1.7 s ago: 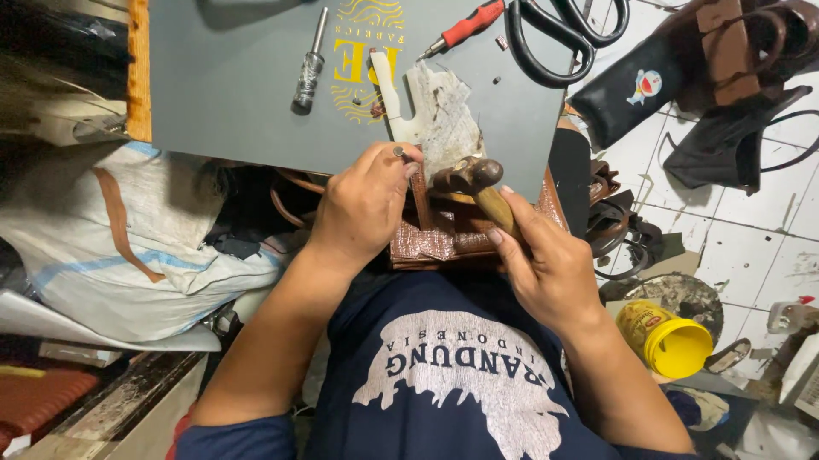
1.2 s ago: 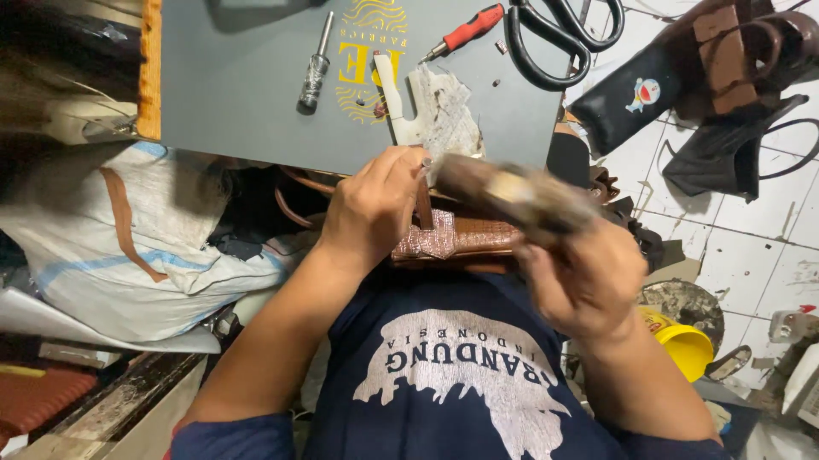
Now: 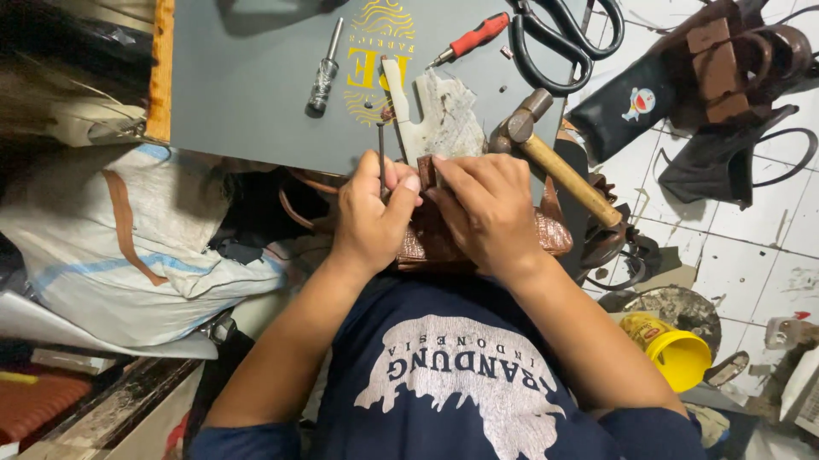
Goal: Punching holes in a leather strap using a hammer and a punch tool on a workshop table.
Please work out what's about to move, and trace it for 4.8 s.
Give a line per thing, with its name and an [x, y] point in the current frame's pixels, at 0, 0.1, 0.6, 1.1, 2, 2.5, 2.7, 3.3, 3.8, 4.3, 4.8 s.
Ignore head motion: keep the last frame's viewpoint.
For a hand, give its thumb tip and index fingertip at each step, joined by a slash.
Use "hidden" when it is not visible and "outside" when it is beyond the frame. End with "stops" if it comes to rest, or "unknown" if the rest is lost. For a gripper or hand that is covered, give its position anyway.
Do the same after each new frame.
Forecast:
hammer with wooden handle: [553, 164] [553, 164] [553, 164] [553, 164] [553, 164] [553, 164] [553, 164] [553, 164] [553, 164] [551, 157] [570, 186]
thin dark metal punch: [381, 160] [384, 162] [373, 155] [382, 171] [375, 147] [388, 152] [388, 154] [389, 155] [396, 160] [415, 164] [424, 165]
brown croc-pattern leather bag with strap: [448, 243] [445, 241] [446, 240] [449, 243] [442, 237] [444, 237] [444, 236] [443, 237] [443, 237] [472, 237] [472, 237]
left hand: [409, 176]/[396, 189] [415, 180]/[394, 191] [414, 179]/[394, 189] [422, 195]/[394, 199] [391, 157]/[400, 146] [398, 154]/[408, 149] [401, 155]/[410, 148] [401, 155]/[412, 150] [406, 159]/[417, 157] [418, 162]/[427, 154] [427, 164]/[435, 155]
right hand: [431, 189]/[436, 164] [432, 187]/[432, 166] [444, 200]/[442, 194] [437, 204]/[438, 193] [431, 209]/[426, 183] [429, 207]/[424, 178] [428, 206]/[425, 178] [429, 208]/[426, 180] [430, 208]/[426, 181] [544, 179]/[574, 146] [556, 210]/[575, 181]

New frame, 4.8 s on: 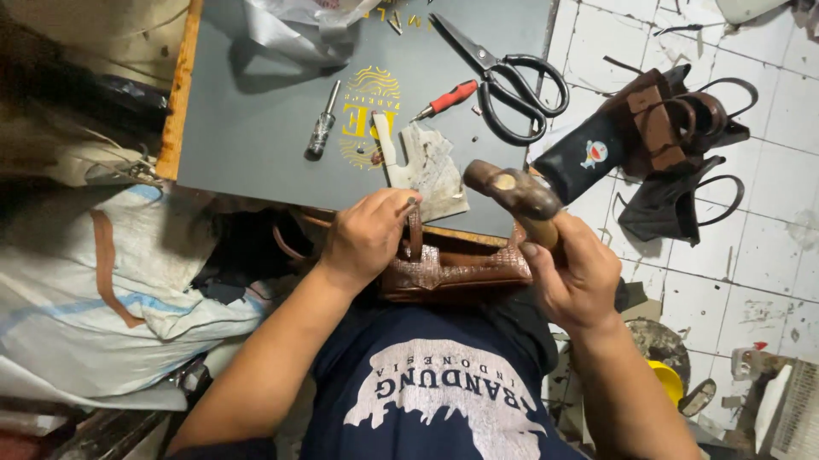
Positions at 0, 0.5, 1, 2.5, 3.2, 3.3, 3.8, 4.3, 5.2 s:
hammer with wooden handle: [535, 222] [511, 226] [475, 229] [471, 237] [474, 212] [474, 202] [481, 223] [487, 216] [462, 238]
thin dark metal punch: [409, 204] [414, 207] [394, 193] [395, 178] [403, 187] [404, 189] [409, 195] [416, 194] [388, 184]
left hand: [412, 203]/[419, 196] [401, 208]/[414, 199] [403, 200]/[409, 197] [406, 186]/[407, 187] [413, 199]/[408, 191] [412, 198]/[407, 195] [409, 199]/[412, 191] [412, 202]/[417, 192] [399, 189]/[400, 191]
right hand: [524, 242]/[537, 217] [512, 260]/[534, 226] [486, 260]/[489, 228] [475, 263]/[481, 227] [492, 246]/[508, 206] [493, 242]/[505, 201] [492, 255]/[504, 218] [499, 252]/[511, 216] [469, 266]/[473, 233]

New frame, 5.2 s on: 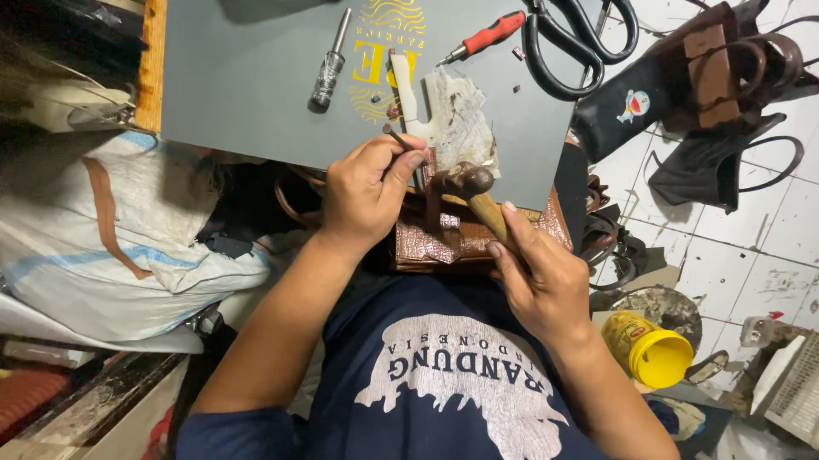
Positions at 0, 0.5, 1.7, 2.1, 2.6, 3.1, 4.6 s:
hammer with wooden handle: [489, 212] [490, 211] [496, 191] [486, 209] [572, 173] [551, 164] [554, 166]
thin dark metal punch: [404, 144] [406, 141] hidden [400, 153] [362, 172] [396, 184] [366, 56]
left hand: [418, 152]/[418, 153] [417, 147]/[413, 154] [426, 172]/[429, 164] [411, 153]/[415, 157] [400, 184]/[379, 188] [435, 194]/[403, 195] [374, 79]/[357, 60]
right hand: [494, 244]/[503, 207] [493, 242]/[501, 205] [516, 228]/[532, 188] [497, 244]/[502, 209] [573, 208]/[590, 176] [554, 200]/[572, 167] [438, 232]/[434, 235]

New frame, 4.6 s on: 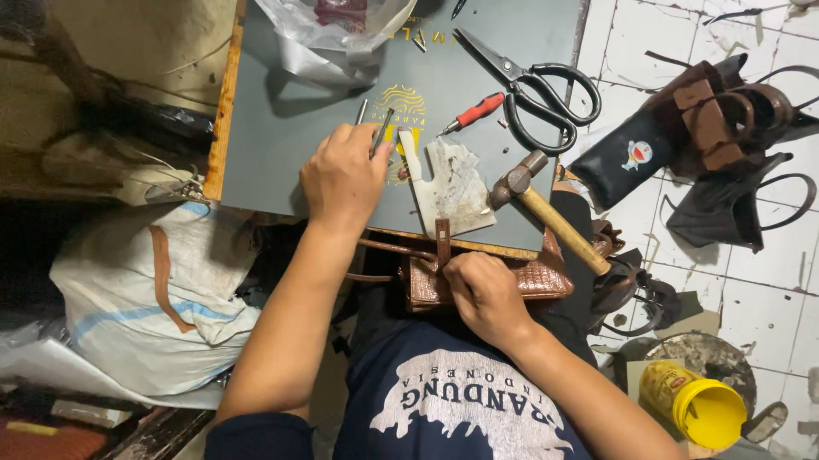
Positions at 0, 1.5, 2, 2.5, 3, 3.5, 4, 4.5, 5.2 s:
hammer with wooden handle: [543, 211] [543, 211] [543, 211] [543, 211] [543, 211] [543, 211] [543, 211] [542, 206] [498, 235]
thick metal punch with ridged grip: [361, 118] [370, 198] [409, 194] [420, 186] [424, 185] [426, 182] [430, 181] [427, 190] [427, 230]
left hand: [389, 149]/[374, 136] [389, 212]/[374, 179] [421, 209]/[420, 188] [427, 207]/[426, 193] [430, 207]/[428, 195] [432, 207]/[431, 196] [437, 206]/[433, 197] [441, 208]/[433, 201] [438, 220]/[441, 205]
right hand: [448, 272]/[444, 274] [440, 278]/[435, 242] [439, 272]/[432, 236] [439, 269]/[432, 233] [440, 269]/[433, 235] [441, 269]/[434, 234] [441, 270]/[433, 235] [543, 226]/[566, 199] [526, 272]/[537, 228]

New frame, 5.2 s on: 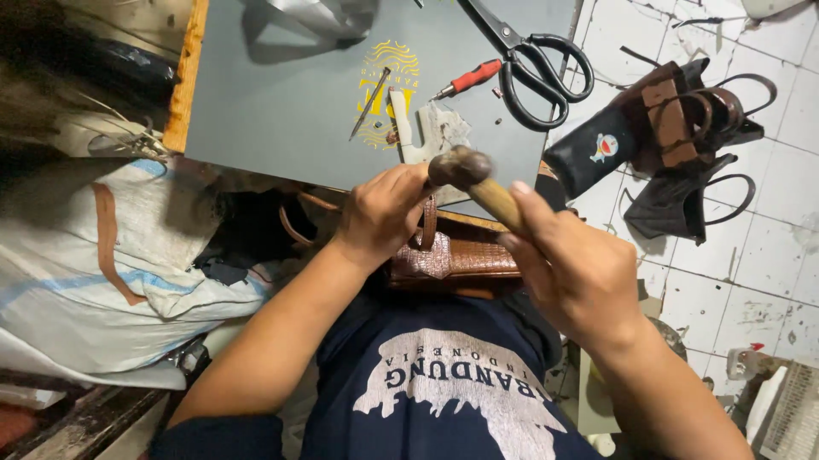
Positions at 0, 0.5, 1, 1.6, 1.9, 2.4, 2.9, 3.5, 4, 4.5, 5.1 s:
hammer with wooden handle: [496, 201] [494, 206] [611, 201] [509, 197] [601, 205] [514, 201] [539, 179] [502, 166] stops
thick metal punch with ridged grip: [429, 187] [429, 193] [435, 183] [431, 188] [436, 183] [433, 180] [431, 173] [424, 161] [426, 153] [377, 145] [375, 191]
brown croc-pattern leather bag with strap: [463, 259] [463, 259] [463, 259] [463, 259] [463, 259] [463, 259] [463, 259] [463, 259] [435, 257] [439, 258] [466, 257]
left hand: [427, 188]/[432, 172] [426, 184]/[434, 173] [430, 186]/[433, 174] [434, 186]/[432, 176] [426, 185]/[432, 173] [432, 179]/[429, 173] [434, 179]/[425, 170] [428, 176]/[428, 166] [430, 169]/[425, 161] [397, 157]/[396, 150] [396, 199]/[395, 185]
right hand: [521, 240]/[538, 194] [513, 242]/[520, 198] [600, 255]/[639, 206] [527, 240]/[537, 194] [602, 258]/[588, 247] [529, 235]/[538, 199] [534, 214]/[549, 175] [480, 207]/[481, 184] [428, 215]/[426, 195] [428, 217]/[429, 196] [425, 248]/[434, 240]

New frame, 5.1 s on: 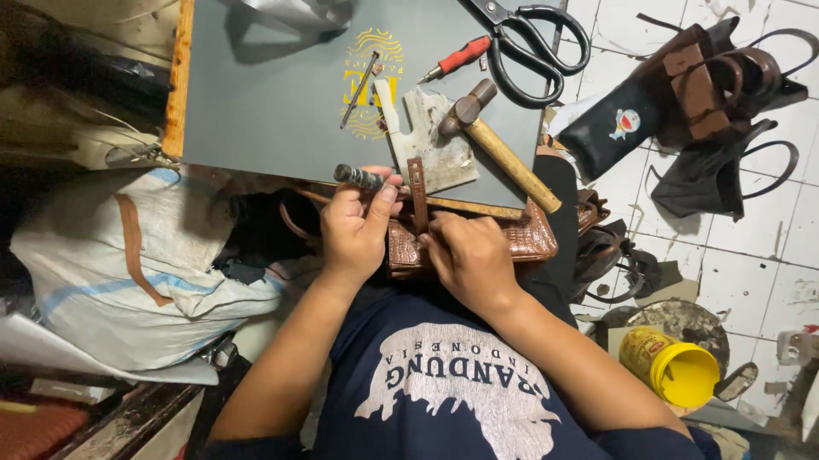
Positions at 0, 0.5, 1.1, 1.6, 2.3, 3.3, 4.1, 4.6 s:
hammer with wooden handle: [496, 148] [496, 148] [496, 148] [496, 148] [496, 148] [543, 165] [489, 194] [503, 190]
thick metal punch with ridged grip: [367, 180] [385, 180] [399, 165] [400, 165] [413, 169] [424, 181] [426, 181] [430, 177]
left hand: [389, 187]/[388, 173] [404, 182]/[402, 166] [410, 171]/[414, 161] [414, 168]/[416, 162] [419, 170]/[419, 173] [429, 176]/[426, 167] stops
right hand: [423, 235]/[431, 227] [425, 223]/[423, 204] [428, 219]/[422, 192] [427, 219]/[420, 192] [427, 221]/[421, 194] [531, 194]/[539, 183] [510, 237]/[514, 191] [519, 232]/[530, 184]

